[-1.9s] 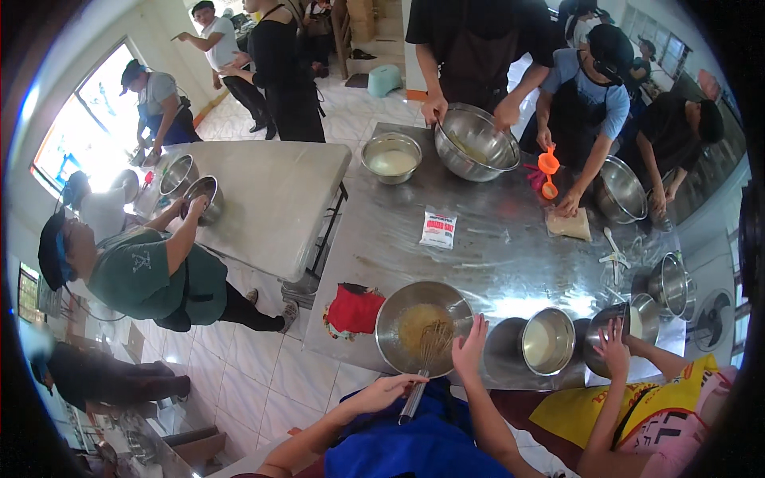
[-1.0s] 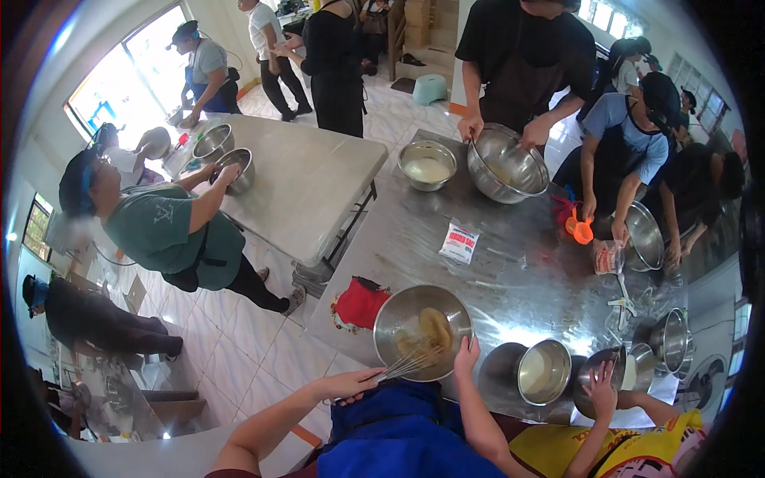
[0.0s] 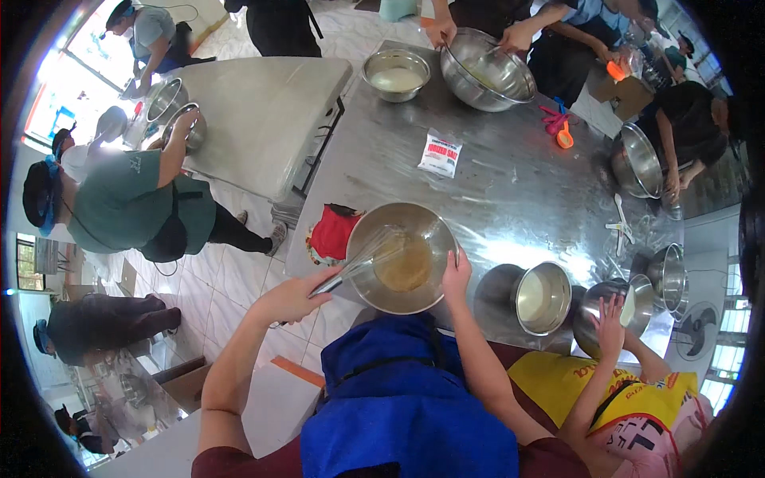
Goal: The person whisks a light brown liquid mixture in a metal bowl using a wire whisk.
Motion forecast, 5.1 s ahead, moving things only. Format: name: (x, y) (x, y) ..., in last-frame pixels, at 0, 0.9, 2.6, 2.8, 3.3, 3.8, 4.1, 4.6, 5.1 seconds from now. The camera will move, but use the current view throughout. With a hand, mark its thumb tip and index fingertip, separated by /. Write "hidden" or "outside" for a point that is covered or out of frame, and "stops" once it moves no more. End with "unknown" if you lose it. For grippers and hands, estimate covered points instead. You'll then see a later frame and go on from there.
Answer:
steel mixing bowl with light brown mixture: (402, 258) (400, 255) (404, 251) (407, 251) (404, 250) (418, 254) stops
wire whisk: (347, 272) (360, 302) (359, 295) (375, 286) (355, 260) (400, 290) (414, 271) (440, 287) (435, 289)
left hand: (330, 303)/(339, 273) (341, 317)/(348, 306) (344, 290)/(354, 273) (358, 296)/(367, 281) (342, 280)/(355, 258) (382, 309)/(403, 290) (424, 306)/(422, 289) (383, 257)/(383, 234) (376, 242)/(376, 225)
right hand: (449, 253)/(451, 243) (449, 251)/(452, 241) (452, 241)/(454, 230) (456, 241)/(459, 231) (451, 235)/(453, 224) (461, 257)/(473, 244) (465, 271)/(470, 259) (434, 301)/(434, 303) (433, 311)/(444, 318)

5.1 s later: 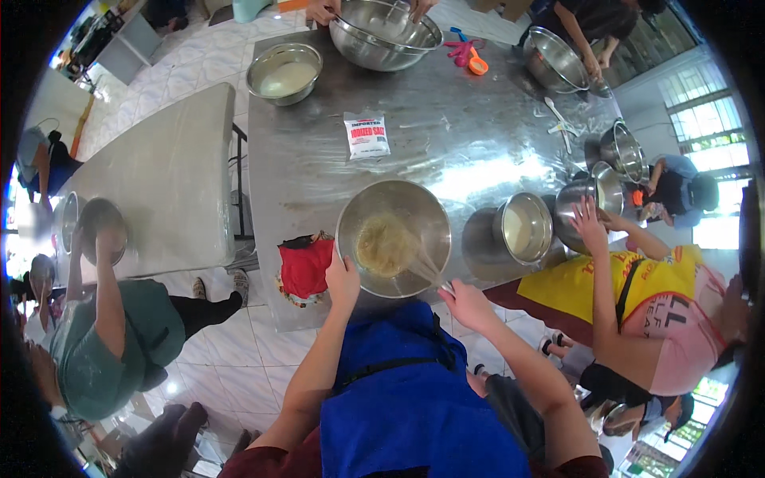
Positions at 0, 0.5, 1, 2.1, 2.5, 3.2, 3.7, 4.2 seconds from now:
steel mixing bowl with light brown mixture: (393, 239) (396, 234) (397, 231) (391, 231) (394, 241) (384, 228) (396, 224) (397, 226)
wire whisk: (428, 271) (423, 257) (427, 255) (405, 281) (429, 277) (401, 290) (413, 265) (436, 258)
left hand: (347, 256)/(338, 239) (348, 258)/(338, 239) (350, 258)/(337, 237) (348, 257)/(325, 230) (348, 262)/(328, 236) (341, 254)/(321, 230) (350, 251)/(330, 224) (349, 247)/(333, 219)
right hand: (438, 293)/(450, 293) (427, 294)/(440, 295) (434, 288)/(448, 288) (420, 303)/(432, 301) (426, 299)/(438, 298) (416, 298)/(428, 295) (421, 292)/(431, 290) (435, 283)/(444, 284)

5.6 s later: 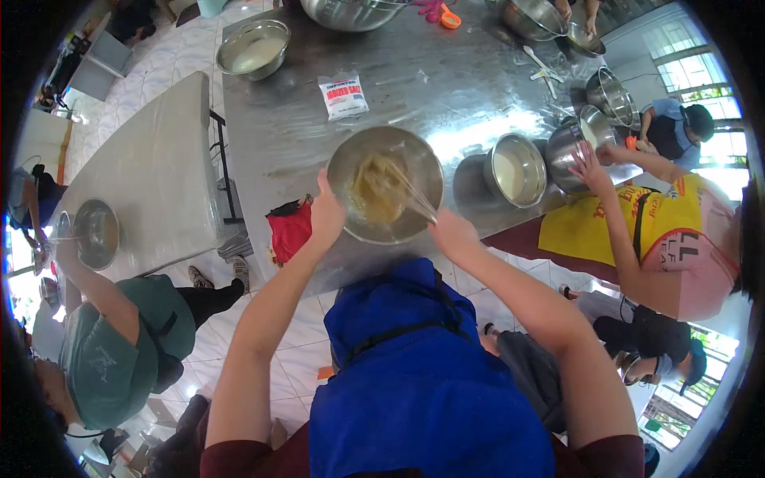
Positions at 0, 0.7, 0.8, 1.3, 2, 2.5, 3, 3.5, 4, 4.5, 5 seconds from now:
steel mixing bowl with light brown mixture: (385, 185) (382, 178) (375, 191) (375, 179) (362, 184) (357, 204) (357, 208) (353, 212) (372, 211) (375, 204) (380, 196)
wire whisk: (423, 209) (406, 216) (409, 237) (397, 217) (406, 239) (413, 239) (409, 252) (414, 267) (426, 250) (418, 256) (410, 254)
left hand: (333, 197)/(316, 169) (326, 193)/(315, 165) (323, 194)/(313, 167) (319, 183)/(307, 160) (309, 192)/(297, 168) (300, 205)/(292, 180) (301, 208)/(292, 184) (299, 215)/(288, 198) (320, 199)/(310, 192) (323, 203)/(315, 200) (330, 203)/(323, 204)
right hand: (423, 232)/(430, 232) (411, 237)/(424, 234) (421, 247)/(435, 243) (411, 236)/(418, 237) (420, 253)/(429, 241) (427, 267)/(431, 254) (418, 274)/(426, 266) (427, 288)/(423, 289) (433, 279)/(433, 251) (430, 277)/(428, 247) (430, 272)/(426, 243)

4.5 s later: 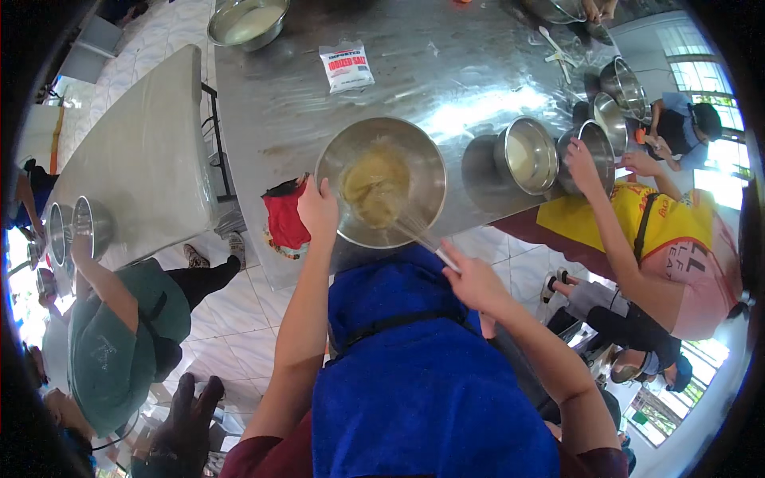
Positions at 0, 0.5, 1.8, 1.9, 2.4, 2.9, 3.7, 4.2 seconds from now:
steel mixing bowl with light brown mixture: (381, 183) (387, 174) (395, 183) (399, 178) (393, 176) (396, 168) (397, 173) (397, 179)
wire whisk: (427, 241) (419, 239) (440, 241) (443, 210) (444, 227) (416, 239) (437, 202) (429, 240)
left hand: (325, 180)/(317, 177) (333, 181)/(325, 182) (339, 185)/(333, 184) (345, 186)/(338, 184) (340, 178)/(334, 180) (344, 177)/(340, 181) (342, 185)/(338, 185) (347, 183)/(340, 180)
right hand: (439, 264)/(437, 232) (439, 259)/(435, 228) (454, 264)/(444, 232) (449, 246)/(441, 213) (449, 254)/(442, 220) (432, 260)/(426, 223) (441, 237)/(438, 204) (440, 263)/(435, 230)

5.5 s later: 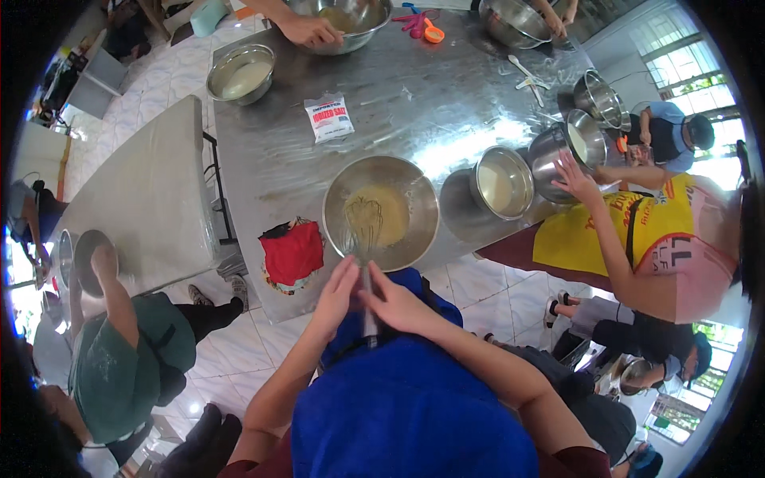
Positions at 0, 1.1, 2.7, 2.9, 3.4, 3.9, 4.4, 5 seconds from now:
steel mixing bowl with light brown mixture: (381, 214) (370, 220) (363, 215) (364, 214) stops
wire whisk: (366, 265) (352, 292) (337, 286) (336, 285) (338, 292) (337, 293) (345, 294) (337, 296)
left hand: (353, 271)/(346, 257) (361, 314)/(348, 296) (352, 307)/(341, 283) (346, 304)/(333, 279) (347, 302)/(336, 276) (346, 302)/(339, 276) (342, 310)/(338, 278) (341, 311)/(334, 279)
right hand: (368, 290)/(375, 259) (415, 201)/(412, 184) (410, 198)/(404, 173) (408, 196)/(403, 171) (412, 198)/(407, 172) (415, 199)/(410, 174) stops

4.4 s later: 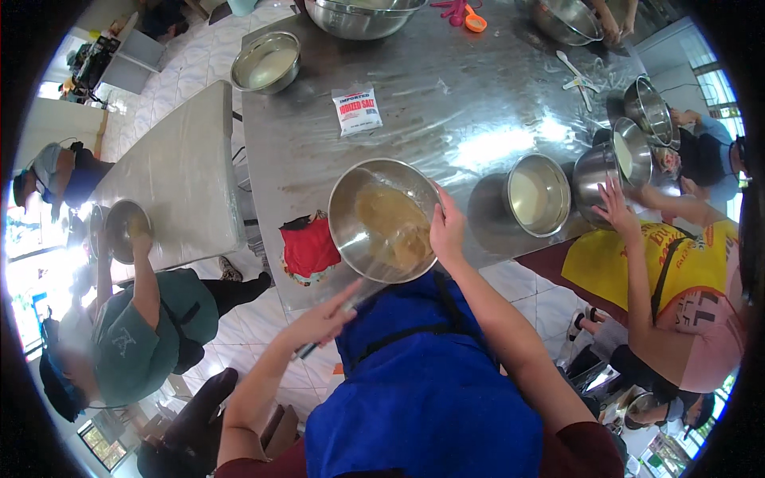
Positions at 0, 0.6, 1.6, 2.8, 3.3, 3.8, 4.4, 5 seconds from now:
wire whisk: (356, 295) (348, 296) (364, 299) (341, 291) (354, 295) (358, 300) (359, 298) (364, 301)

